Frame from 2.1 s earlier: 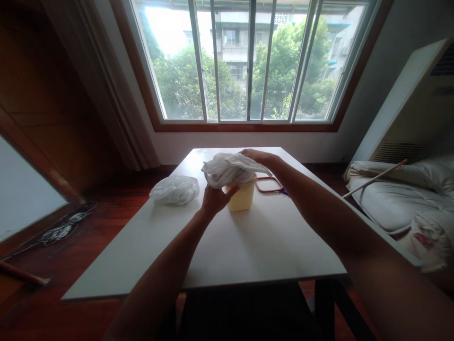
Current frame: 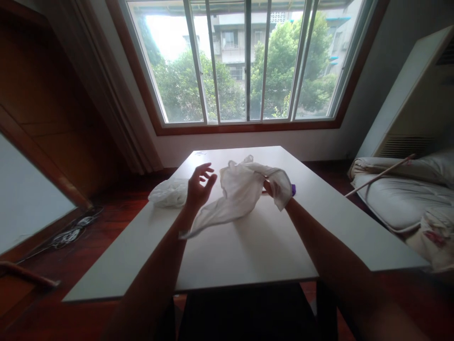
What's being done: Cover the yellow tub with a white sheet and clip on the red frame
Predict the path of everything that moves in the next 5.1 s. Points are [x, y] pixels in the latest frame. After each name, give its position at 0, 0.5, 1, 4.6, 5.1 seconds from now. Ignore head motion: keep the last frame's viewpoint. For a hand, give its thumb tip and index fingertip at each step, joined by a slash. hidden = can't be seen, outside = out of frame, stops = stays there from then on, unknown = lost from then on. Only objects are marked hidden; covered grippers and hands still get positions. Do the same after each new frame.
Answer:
white plastic sheet: hidden [241, 196] [240, 191] [248, 185] [247, 185]
left hand: [213, 175]/[210, 166] [229, 186]/[233, 181] [206, 175]/[207, 174] [241, 195]/[230, 174] [241, 195]/[229, 174]

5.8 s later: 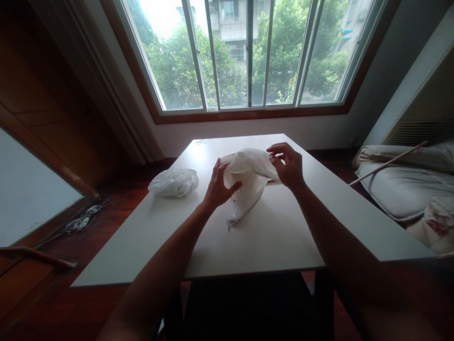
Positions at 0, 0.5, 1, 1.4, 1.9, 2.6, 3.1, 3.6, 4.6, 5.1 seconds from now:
white plastic sheet: [248, 177] [249, 178] [248, 183] [245, 184] [247, 184] [250, 180] [253, 180] [252, 184] [259, 169] [259, 153]
left hand: [241, 185]/[229, 164] [240, 187]/[226, 162] [229, 201]/[225, 174] [214, 170]/[216, 163] [241, 157]/[240, 158] [237, 140]/[236, 141] [227, 143]/[225, 145] unknown
right hand: [270, 158]/[267, 154] [266, 144]/[266, 145] [270, 164]/[272, 163] [279, 156]/[276, 156] [272, 160]/[272, 167] [277, 160]/[276, 159] [286, 157]/[287, 155] [280, 160]/[273, 160] [288, 155]/[281, 152] [292, 148]/[281, 159]

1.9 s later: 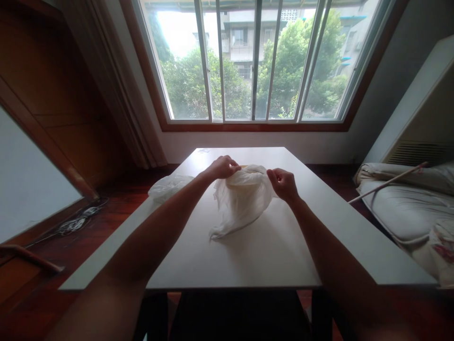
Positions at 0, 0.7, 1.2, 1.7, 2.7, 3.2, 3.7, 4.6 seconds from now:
white plastic sheet: [243, 194] [246, 190] [250, 190] [248, 194] [256, 179] [256, 164] [252, 162] [243, 170]
left hand: [240, 167]/[238, 169] [237, 151]/[236, 152] [227, 153]/[225, 155] unknown
right hand: [268, 172]/[269, 179] [273, 172]/[272, 171] [281, 170]/[283, 168] [275, 172]/[269, 172] [283, 168]/[277, 165] [288, 161]/[278, 171] [275, 171]/[275, 158] [260, 180]/[260, 182]

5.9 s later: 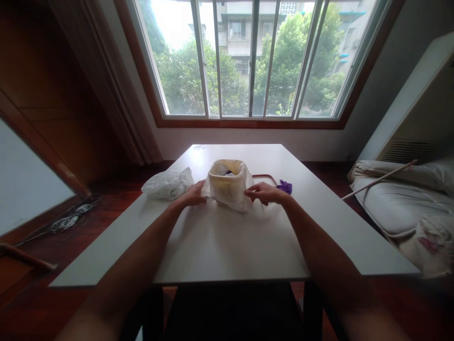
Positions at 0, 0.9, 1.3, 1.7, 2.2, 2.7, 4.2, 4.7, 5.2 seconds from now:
yellow plastic tub: [228, 183] [237, 183] stops
white plastic sheet: [228, 189] [240, 191] stops
red frame: [264, 181] [243, 152] [228, 167] [227, 168] [232, 169] [231, 166] [233, 169] [241, 167] [240, 169]
left hand: [210, 196]/[210, 181] [234, 186]/[223, 165] [227, 179]/[226, 170] [225, 179]/[225, 174] [219, 175]/[222, 171] [228, 182]/[228, 168] [227, 181]/[228, 176] [228, 168]/[228, 170] [229, 171]/[231, 169]
right hand: [246, 192]/[247, 194] [263, 166]/[259, 165] [249, 176]/[246, 174] [252, 175]/[249, 169] [254, 176]/[250, 168] [245, 178]/[241, 173] [247, 180]/[249, 177] [255, 168]/[249, 174] [245, 168]/[243, 159]

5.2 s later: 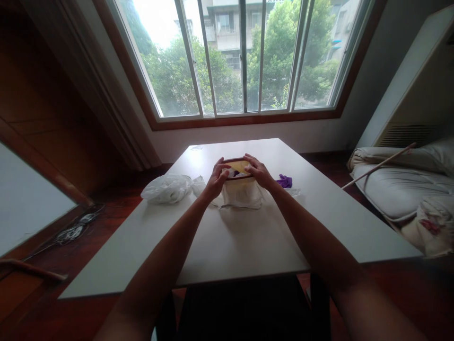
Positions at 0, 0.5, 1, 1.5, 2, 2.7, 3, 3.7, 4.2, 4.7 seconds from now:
red frame: [238, 169] [238, 171] [238, 164] [223, 160] [224, 183] [238, 167] [240, 169] [239, 171] [238, 170] [235, 163]
left hand: [228, 170]/[230, 168] [232, 183]/[226, 163] [228, 180]/[220, 160] [211, 167]/[206, 155] [209, 173]/[213, 162] [234, 182]/[227, 163] [234, 182]/[229, 174] [228, 176]/[228, 180] [234, 184]/[226, 168] [237, 194]/[231, 183]
right hand: [244, 166]/[241, 157] [252, 164]/[246, 159] [245, 180]/[248, 154] [248, 171]/[242, 160] [243, 177]/[237, 170] [242, 178]/[232, 171] [251, 167]/[248, 158] [251, 171]/[247, 172] [252, 168]/[248, 161] [244, 177]/[243, 176]

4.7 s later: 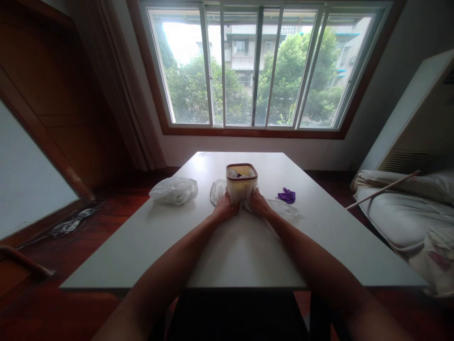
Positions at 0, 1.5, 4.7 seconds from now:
yellow plastic tub: [241, 186] [246, 196] [188, 169]
white plastic sheet: [241, 196] [238, 215] [194, 180]
red frame: [242, 171] [245, 181] [187, 158]
left hand: [241, 202]/[236, 190] [235, 191]/[230, 179] [187, 186]/[189, 185]
right hand: [250, 186]/[248, 185] [262, 176]/[257, 171] unknown

